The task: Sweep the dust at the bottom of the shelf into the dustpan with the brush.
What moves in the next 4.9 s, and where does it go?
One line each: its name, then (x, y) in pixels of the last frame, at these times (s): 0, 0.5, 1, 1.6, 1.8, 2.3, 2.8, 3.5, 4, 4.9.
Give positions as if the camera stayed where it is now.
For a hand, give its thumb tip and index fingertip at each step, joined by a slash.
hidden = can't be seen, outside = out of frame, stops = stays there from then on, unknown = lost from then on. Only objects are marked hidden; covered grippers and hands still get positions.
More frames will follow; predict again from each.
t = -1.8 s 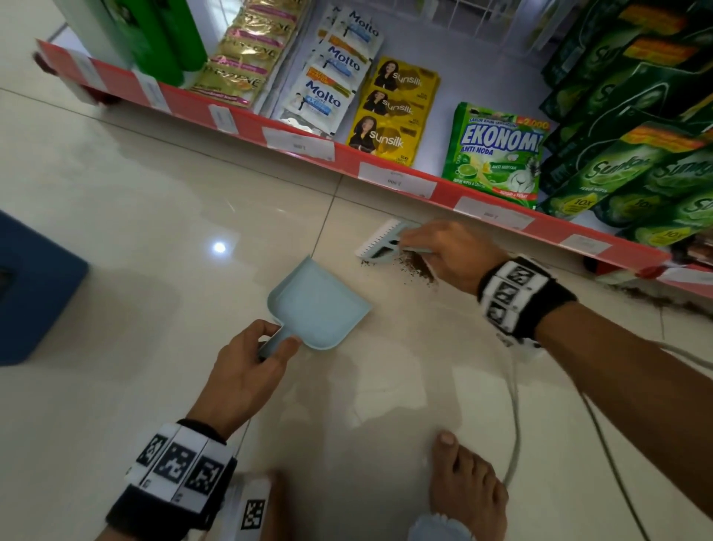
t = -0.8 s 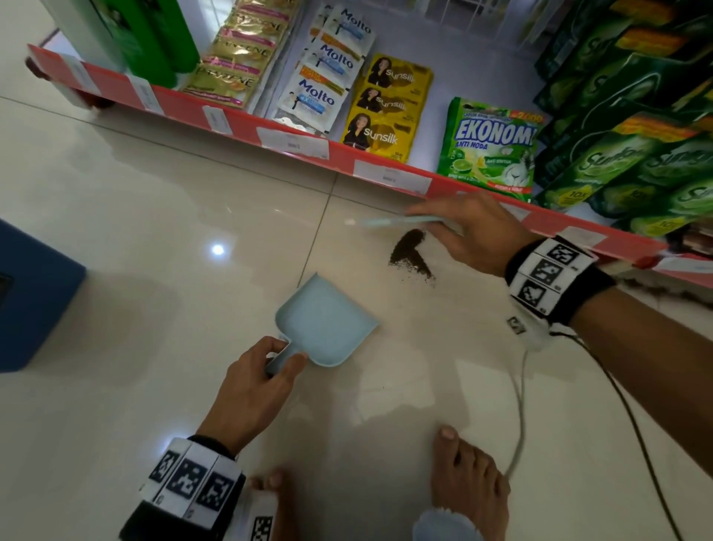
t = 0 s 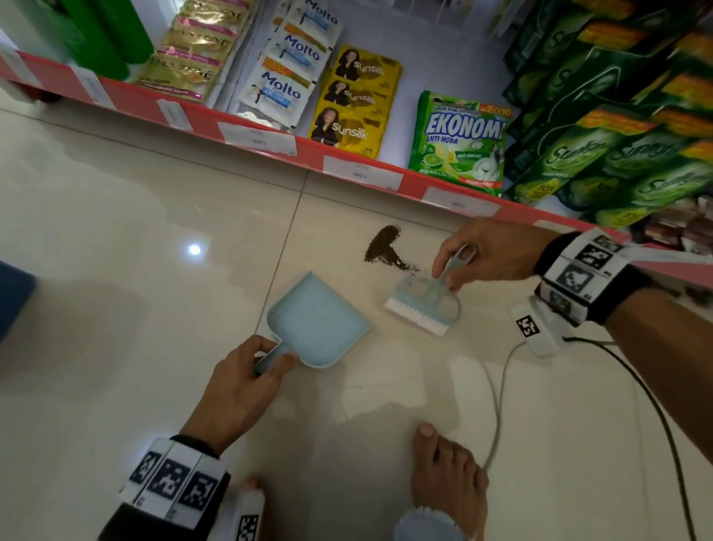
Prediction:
light blue dustpan: (315, 323) (314, 321) (310, 319) (306, 319) (314, 314) (319, 313) (323, 310) (320, 311) (314, 310) (320, 310)
small light blue hand brush: (428, 298) (421, 255) (420, 252) (387, 266) (430, 243) (390, 224) (472, 238) (462, 231) (442, 226) (384, 240)
left hand: (293, 350)/(282, 360) (291, 349)/(282, 356) (288, 347)/(278, 356) (282, 348)/(271, 361) (291, 342)/(279, 353) (297, 340)/(286, 350) (301, 337)/(291, 343) (297, 337)/(288, 344) (292, 337)/(282, 346) (297, 337)/(288, 344)
right hand: (443, 284)/(436, 280) (437, 247)/(435, 239) (432, 245)/(435, 236) (399, 258)/(402, 248) (446, 240)/(446, 225) (417, 232)/(403, 230) (486, 249)/(490, 262) (469, 235)/(471, 249) (451, 237)/(447, 226) (408, 254)/(387, 240)

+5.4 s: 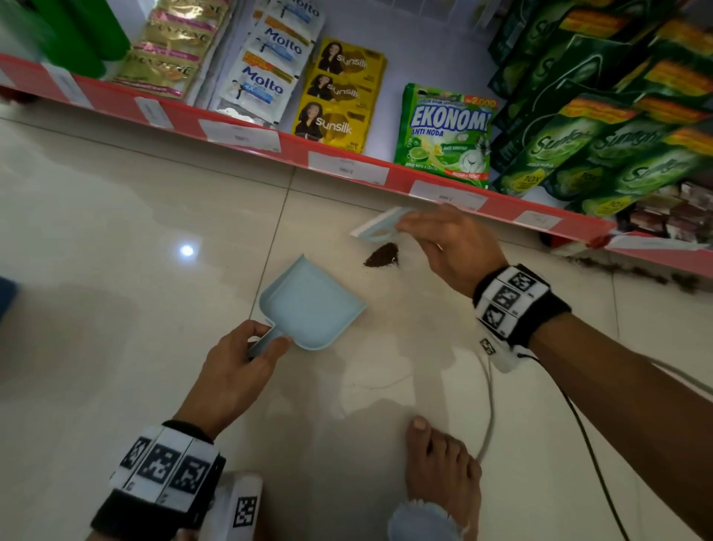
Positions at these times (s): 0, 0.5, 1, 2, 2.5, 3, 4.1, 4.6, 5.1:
light blue dustpan: (309, 305) (310, 306) (319, 306) (355, 306) (363, 297) (361, 302) (361, 305) (359, 305) (327, 318)
small light blue hand brush: (382, 226) (394, 252) (388, 264) (422, 244) (390, 262) (372, 274) (370, 271) (366, 276) (361, 234)
left hand: (287, 333)/(279, 342) (289, 334)/(281, 342) (296, 335)/(288, 342) (337, 327)/(326, 336) (351, 320)/(336, 341) (352, 321)/(337, 338) (351, 324)/(337, 344) (349, 323)/(332, 346) (307, 344)/(286, 374)
right hand: (419, 231)/(402, 227) (436, 257)/(413, 250) (410, 274)/(397, 271) (432, 252)/(429, 257) (407, 264)/(399, 264) (393, 281)/(383, 279) (389, 274)/(379, 267) (385, 283)/(374, 276) (388, 246)/(368, 237)

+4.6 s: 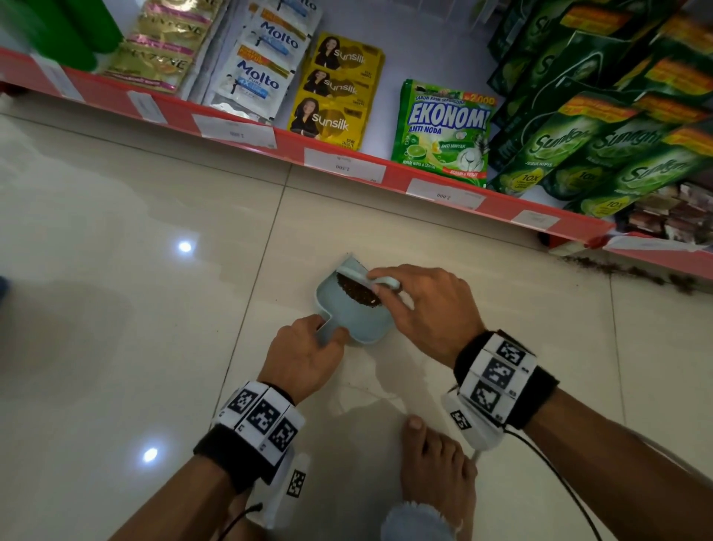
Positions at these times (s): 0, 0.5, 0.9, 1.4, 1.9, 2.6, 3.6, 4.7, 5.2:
light blue dustpan: (354, 305) (322, 317) (309, 314) (308, 318) (320, 325) (328, 322) (361, 310) (355, 317) (353, 317)
small light blue hand brush: (362, 276) (357, 233) (394, 270) (376, 261) (403, 280) (401, 264) (395, 262) (386, 294) (382, 277)
left hand: (344, 322)/(327, 345) (302, 343)/(280, 373) (290, 343)/(266, 373) (288, 346)/(264, 376) (294, 354)/(272, 380) (306, 353)/(277, 377) (353, 328)/(329, 354) (350, 337)/(324, 360) (347, 336)/(319, 360)
right hand: (380, 282)/(369, 275) (384, 244)/(365, 235) (428, 277)/(408, 265) (409, 274)/(384, 265) (420, 261)/(420, 260) (429, 245)/(426, 242) (411, 271)/(405, 262) (390, 293)/(383, 289) (395, 272)/(390, 268)

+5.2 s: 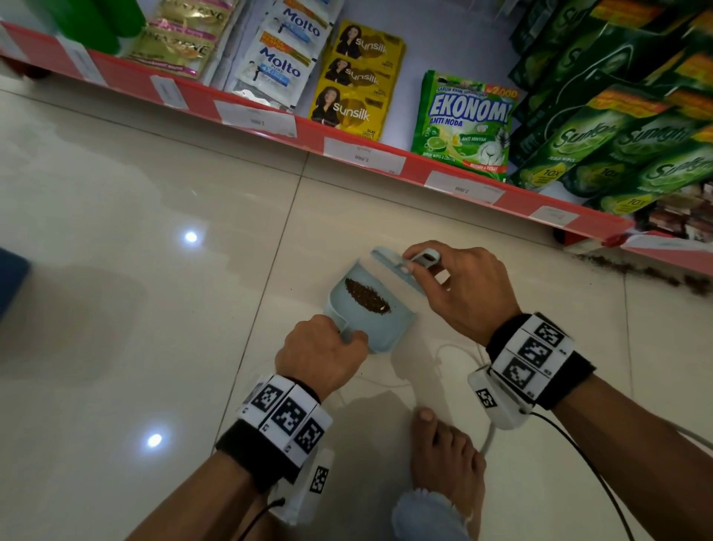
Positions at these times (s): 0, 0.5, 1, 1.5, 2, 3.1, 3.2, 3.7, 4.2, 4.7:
light blue dustpan: (369, 308) (365, 312) (362, 313) (358, 316) (358, 316) (355, 320) (354, 319) (352, 320) (359, 318) (416, 303)
small light blue hand brush: (400, 269) (394, 268) (384, 278) (387, 264) (378, 283) (375, 294) (383, 276) (390, 257) (379, 295) (460, 268)
left hand: (362, 327)/(334, 349) (357, 331)/(330, 355) (352, 333)/(326, 354) (349, 336)/(323, 358) (347, 336)/(324, 355) (344, 337)/(317, 361) (342, 338)/(316, 361) (342, 340)/(315, 364) (349, 341)/(333, 365) (403, 323)/(374, 350)
right hand: (413, 264)/(408, 260) (405, 271)/(400, 267) (393, 267)/(388, 266) (397, 265)/(395, 262) (392, 271)/(387, 271) (388, 281)/(381, 279) (396, 266)/(391, 262) (404, 250)/(400, 247) (393, 286)/(388, 281) (491, 257)/(482, 254)

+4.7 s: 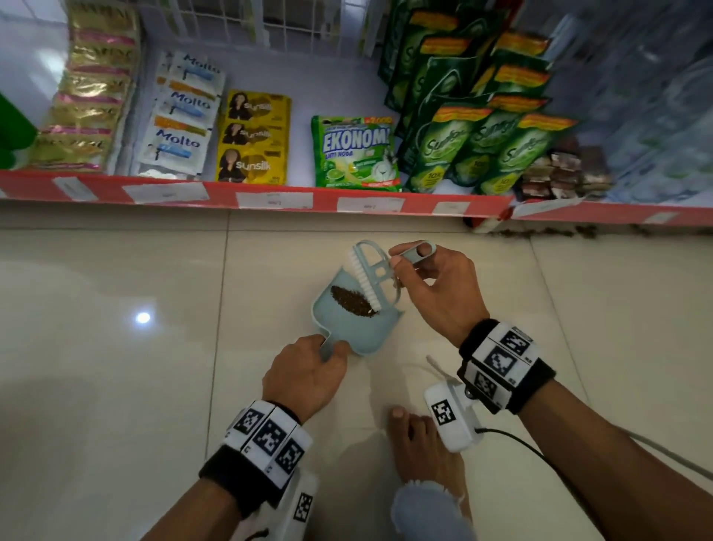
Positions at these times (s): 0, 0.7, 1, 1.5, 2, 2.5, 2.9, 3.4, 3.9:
light blue dustpan: (353, 313) (531, 300) (583, 280) (586, 269) (596, 273) (582, 280) (557, 277) (538, 286) (537, 295)
small light blue hand brush: (378, 273) (613, 287) (661, 265) (667, 247) (663, 260) (624, 242) (554, 230) (513, 233) (552, 245)
left hand: (347, 335)/(328, 367) (514, 310)/(487, 327) (556, 291)/(540, 305) (568, 278)/(543, 293) (576, 283)/(562, 296) (565, 291)/(548, 306) (542, 297)/(539, 312) (527, 309)/(528, 328) (530, 320)/(521, 339)
right hand: (400, 257)/(392, 256) (660, 277)/(645, 274) (703, 259)/(689, 258) (701, 243)/(692, 242) (691, 263)/(682, 260) (658, 241)/(641, 238) (591, 242)/(567, 224) (543, 242)/(521, 224) (586, 256)/(572, 243)

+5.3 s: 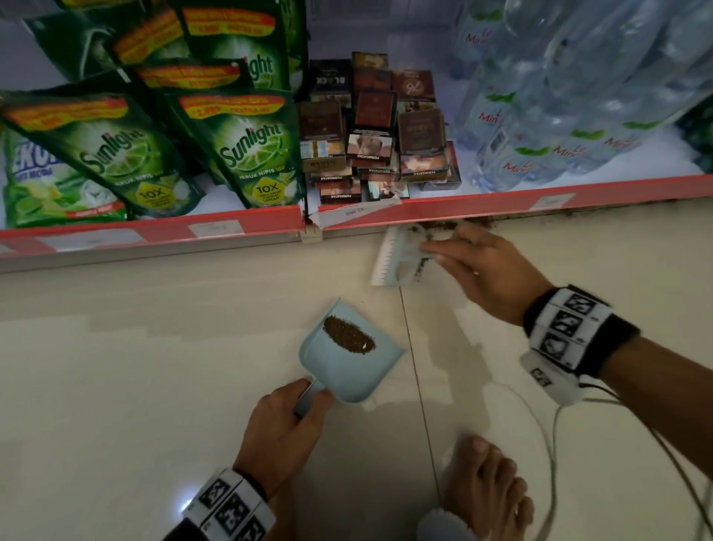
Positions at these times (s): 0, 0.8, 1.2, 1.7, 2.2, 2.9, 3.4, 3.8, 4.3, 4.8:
light blue dustpan: (349, 351) (359, 350) (348, 358) (356, 365) (372, 348) (399, 335) (395, 329) (405, 336) (410, 321) (406, 317)
small light blue hand brush: (400, 255) (421, 260) (406, 279) (370, 280) (449, 251) (474, 238) (479, 250) (441, 264) (490, 223) (519, 246)
left hand: (326, 389)/(311, 421) (338, 384)/(317, 418) (327, 396)/(297, 428) (335, 401)/(305, 434) (345, 384)/(317, 410) (375, 371)/(345, 393) (370, 362)/(343, 384) (377, 369)/(351, 392) (383, 353)/(356, 374) (382, 347)/(354, 368)
right hand: (441, 258)/(424, 243) (462, 260)/(445, 249) (448, 282)/(430, 271) (405, 273)/(389, 267) (493, 250)/(477, 246) (519, 245)/(506, 236) (517, 263)/(504, 256) (481, 269)/(466, 259) (518, 228)/(511, 219) (554, 256)/(541, 250)

